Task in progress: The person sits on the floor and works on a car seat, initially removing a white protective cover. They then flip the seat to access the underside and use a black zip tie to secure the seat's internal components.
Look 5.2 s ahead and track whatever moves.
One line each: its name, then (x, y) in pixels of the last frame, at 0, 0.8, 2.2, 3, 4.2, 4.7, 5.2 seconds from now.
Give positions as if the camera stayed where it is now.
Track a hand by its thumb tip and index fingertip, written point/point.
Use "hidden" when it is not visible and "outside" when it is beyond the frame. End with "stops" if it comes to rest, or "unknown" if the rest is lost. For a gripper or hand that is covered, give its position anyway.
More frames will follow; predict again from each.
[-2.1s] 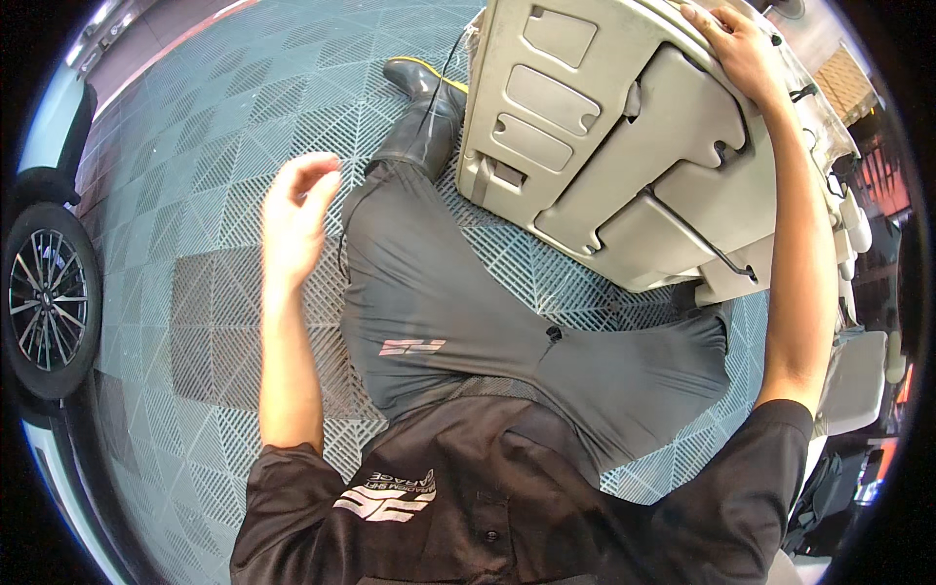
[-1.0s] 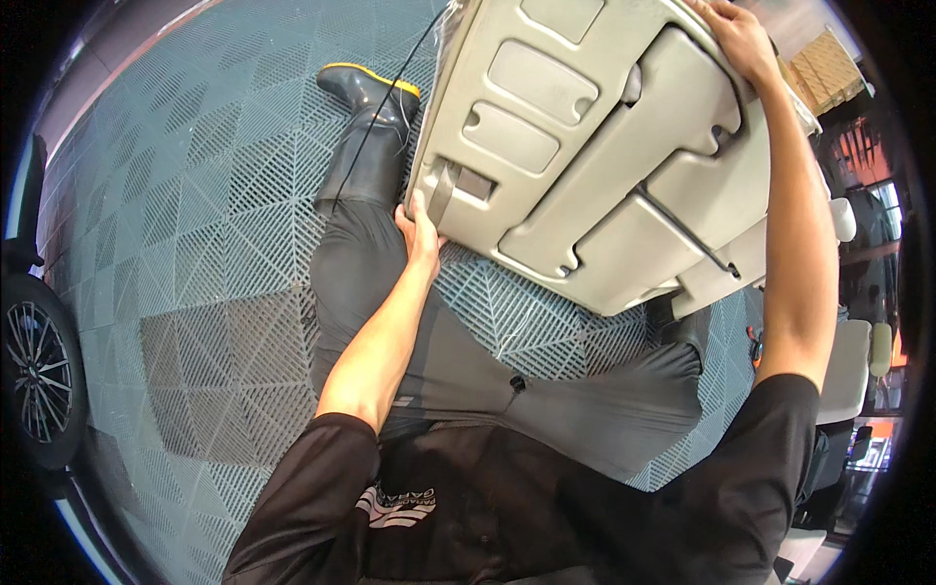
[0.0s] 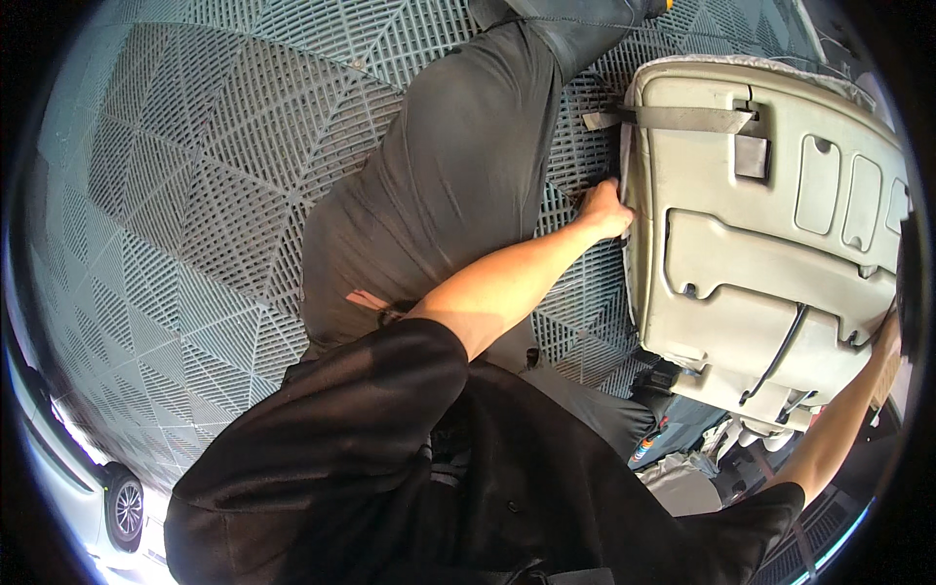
beige folding car seat: (768, 241) (760, 218) (739, 225) (756, 230) (764, 221) stops
thin black cord: hidden hidden hidden hidden (717, 349) (804, 416) (800, 396)
left hand: (625, 205)/(621, 190) (610, 118)/(601, 118) (608, 140)/(581, 137) (687, 87)/(691, 50) unknown

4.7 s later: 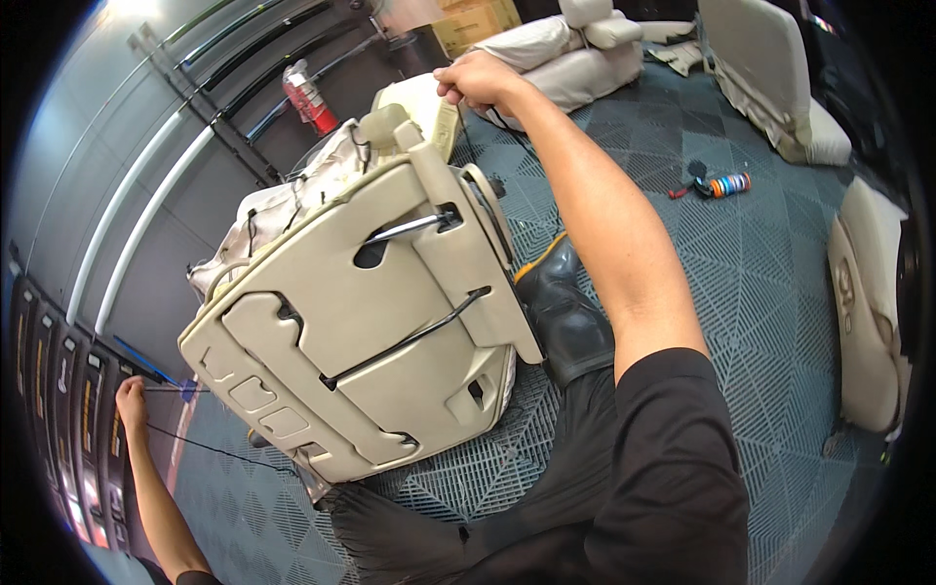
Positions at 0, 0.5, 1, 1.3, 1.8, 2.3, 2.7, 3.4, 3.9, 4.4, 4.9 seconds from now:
beige folding car seat: (366, 307) (366, 307) (368, 314) (364, 314) (346, 310) (291, 357) (254, 390) (274, 391) (276, 382) (356, 322) (353, 327)
thin black cord: (164, 424) (158, 405) (199, 386) (205, 382) (195, 392) (159, 437) (143, 476) (177, 424) (198, 397) (198, 399) (207, 395)
thin black cord: (475, 124) (484, 125) (430, 123) (427, 108) (384, 128) (340, 233) (381, 267) (360, 320) (384, 309) (430, 276) (430, 276)
left hand: (136, 381)/(140, 378) (144, 354)/(145, 351) (198, 339)/(189, 325) (207, 351)/(187, 330) (208, 354)/(191, 330) (179, 363)/(178, 353) (152, 407)/(154, 399) (226, 340)/(196, 321) (227, 310)/(199, 302) (241, 311)/(208, 307) (246, 309)/(210, 309)
right hand: (439, 68)/(445, 88) (431, 91)/(446, 99) (429, 107)/(440, 119) (434, 118)/(444, 116) (373, 107)/(393, 112) (349, 236)/(370, 223) (360, 221)/(400, 208) (402, 337)/(420, 342) (425, 347)/(454, 342) (538, 152)/(521, 161) (540, 135)/(515, 144)

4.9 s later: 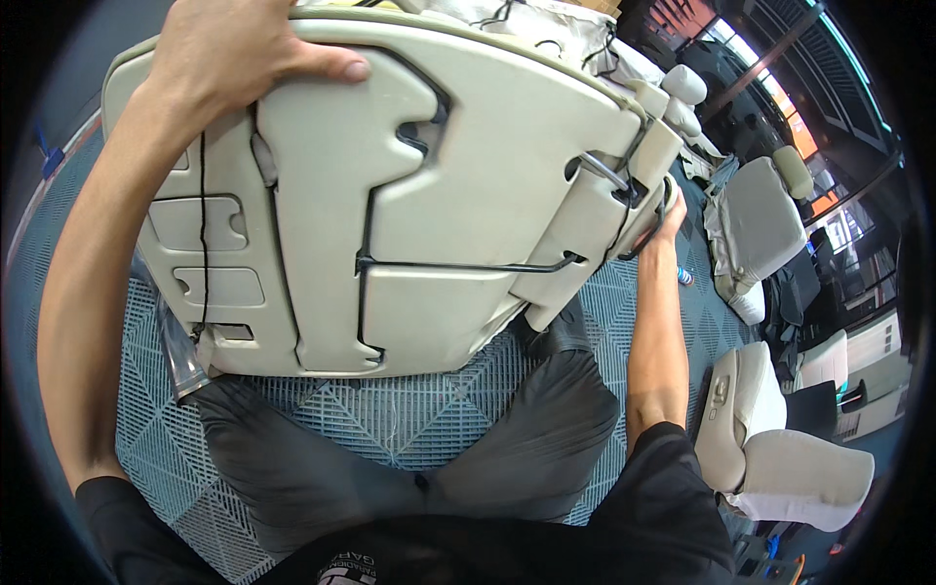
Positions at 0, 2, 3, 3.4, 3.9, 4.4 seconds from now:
beige folding car seat: (395, 190) (418, 207) (440, 219) (419, 219) (398, 209) (381, 208)
thin black cord: (203, 219) (176, 245) (187, 212) (192, 239) (183, 248) (130, 299)
left hand: (364, 78)/(264, 28) (247, 39)/(217, 11) (320, 41)/(242, 20) (376, 42)/(295, 2) outside (561, 365)/(566, 344)
right hand: (670, 181)/(648, 166) (566, 248)/(547, 251) (657, 187)/(632, 166) (676, 211)/(656, 182) (683, 228)/(660, 194) (692, 230)/(668, 200)

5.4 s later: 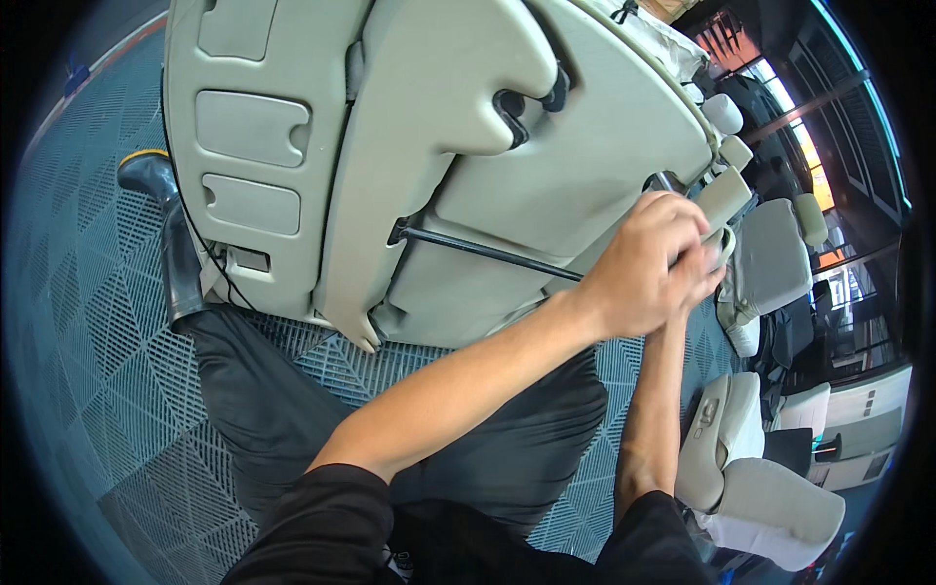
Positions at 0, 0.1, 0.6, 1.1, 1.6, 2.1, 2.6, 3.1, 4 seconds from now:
beige folding car seat: (439, 168) (433, 163) (435, 153) stops
thin black cord: (192, 227) (192, 227) (192, 227) (192, 227) (192, 227) (192, 227) (192, 227) (197, 180) (56, 163)
thin black cord: hidden hidden (619, 270) (611, 276) (599, 267) (655, 240) (602, 235) (642, 188) (689, 213)
left hand: (709, 238)/(689, 245) (694, 175)/(688, 221) (673, 113)/(641, 175) (670, 82)/(634, 153) (651, 98)/(612, 164) (663, 152)/(622, 212) (563, 214)/(545, 216) (181, 121)/(180, 124) unknown
right hand: (721, 259)/(699, 221) (720, 258)/(700, 221) (717, 255)/(702, 220) (713, 252)/(698, 219) (707, 241)/(685, 210) (709, 238)/(692, 217) (633, 227)/(627, 224) (655, 189)/(644, 188) (718, 111)/(668, 114)

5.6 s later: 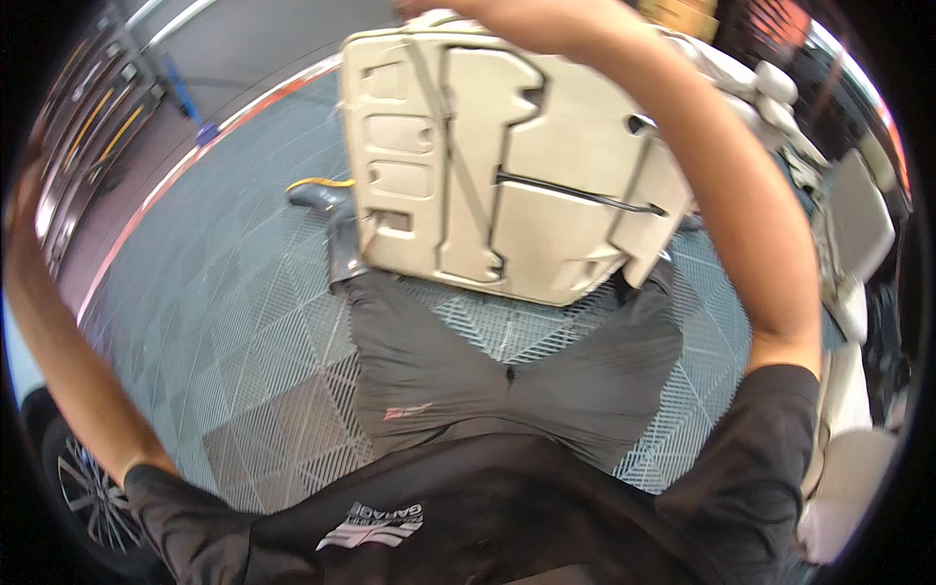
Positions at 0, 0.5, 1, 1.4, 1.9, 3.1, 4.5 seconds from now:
thin black cord: (453, 154) (411, 104) (457, 173) (588, 149) (433, 136) (757, 193) (653, 103)
right hand: outside/(423, 9) (407, 28)/(428, 36) (444, 117)/(457, 132) (439, 172)/(442, 176) (517, 134)/(522, 133) (810, 155)/(791, 135) (675, 97)/(665, 89)

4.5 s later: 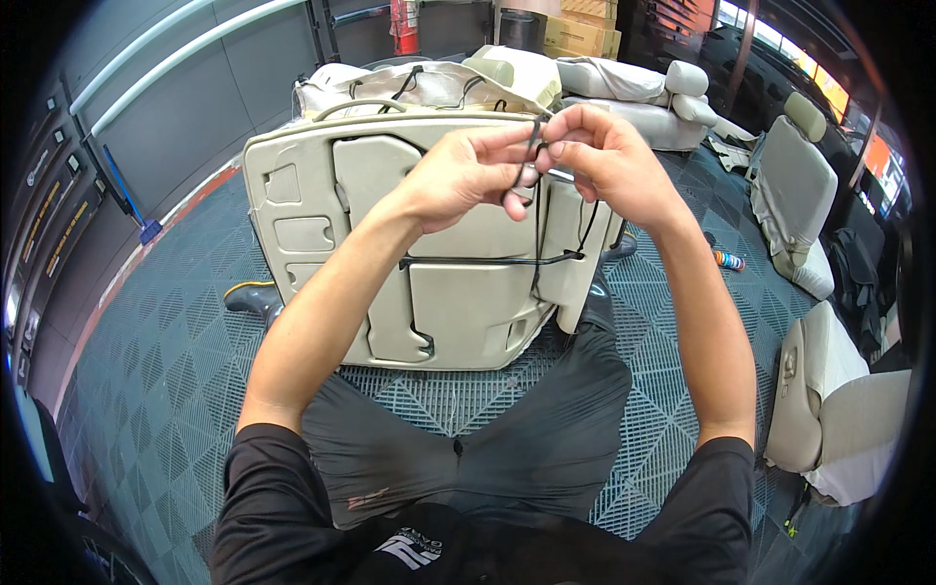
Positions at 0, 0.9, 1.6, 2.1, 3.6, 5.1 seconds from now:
thin black cord: (537, 161) (365, 286) (442, 323) (423, 287) (122, 332) (542, 245)
left hand: (529, 171)/(545, 130) (195, 387)/(195, 390) (215, 420)/(219, 424) (265, 385)/(272, 387) (45, 292)/(54, 276) (556, 213)/(549, 209)
right hand: (558, 148)/(548, 141) (501, 183)/(497, 161) (357, 402)/(361, 389) (318, 374)/(332, 362) (576, 184)/(580, 174) (544, 291)/(557, 280)

